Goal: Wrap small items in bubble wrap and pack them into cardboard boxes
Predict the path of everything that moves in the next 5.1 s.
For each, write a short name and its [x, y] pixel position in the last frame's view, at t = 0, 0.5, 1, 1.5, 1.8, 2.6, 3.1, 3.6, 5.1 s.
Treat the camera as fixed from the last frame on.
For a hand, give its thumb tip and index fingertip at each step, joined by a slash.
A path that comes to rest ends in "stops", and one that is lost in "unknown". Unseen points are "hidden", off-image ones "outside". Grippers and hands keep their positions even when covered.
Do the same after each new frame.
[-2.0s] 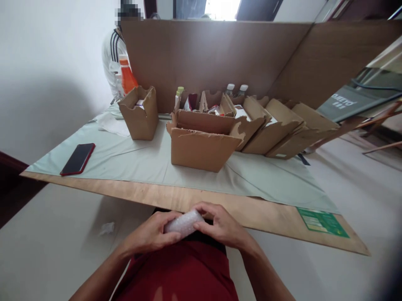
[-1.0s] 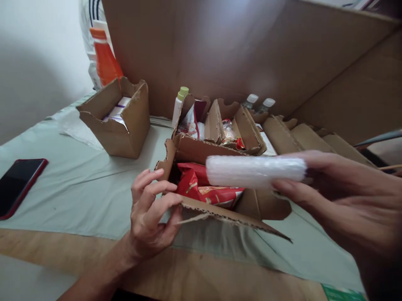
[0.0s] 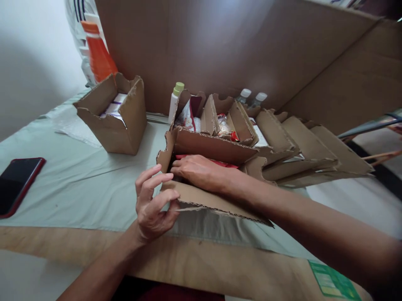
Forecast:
bubble-wrapped cylindrical item: [178, 172] [180, 172] [195, 200] [208, 196] [113, 215] [131, 199] hidden hidden hidden
cardboard box with red snack bags: [210, 182] [211, 177] [240, 204] [271, 210] [149, 199] [123, 171] [147, 129] [148, 126] [148, 126]
cardboard box with white and purple packs: [114, 115] [114, 115] [114, 115] [114, 115] [114, 115] [114, 115] [114, 115] [114, 115] [181, 172]
left hand: [172, 193]/[178, 197] [166, 193]/[138, 162] [191, 227]/[182, 200] [211, 230]/[197, 196] [123, 237]/[112, 218] [144, 250]/[118, 221] [171, 175]/[153, 150] [111, 134]/[108, 111] [118, 189]/[132, 171]
right hand: [177, 174]/[172, 178] [273, 212]/[284, 192] [251, 231]/[244, 222] [289, 247]/[277, 231] [186, 214]/[183, 191] [157, 171]/[159, 152] [172, 166]/[169, 161] [170, 166]/[166, 161] unknown

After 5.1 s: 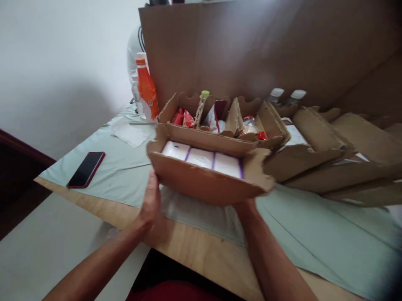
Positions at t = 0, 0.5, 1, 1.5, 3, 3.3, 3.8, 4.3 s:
cardboard box with white and purple packs: [204, 167] [217, 167] [231, 168] stops
bubble wrap sheet: [133, 134] [133, 134] [136, 141] [192, 208] [224, 228] [239, 231] [227, 230] [227, 229]
left hand: [153, 174]/[163, 164] [149, 159]/[150, 154] [134, 153]/[137, 155] [212, 234]/[219, 237] [190, 202]/[198, 196] [187, 201]/[192, 202] [196, 227]/[209, 216] [199, 234]/[202, 212]

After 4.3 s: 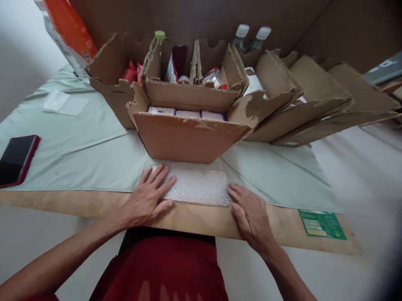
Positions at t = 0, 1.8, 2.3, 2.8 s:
bubble wrap sheet: [192, 186] [197, 106] [210, 98] [196, 110]
left hand: [170, 196]/[172, 176] [150, 88]/[157, 92] [164, 85]/[162, 102] [158, 136]/[148, 118]
right hand: [233, 202]/[226, 187] [241, 106]/[251, 101] [282, 85]/[264, 99] [224, 133]/[227, 117]

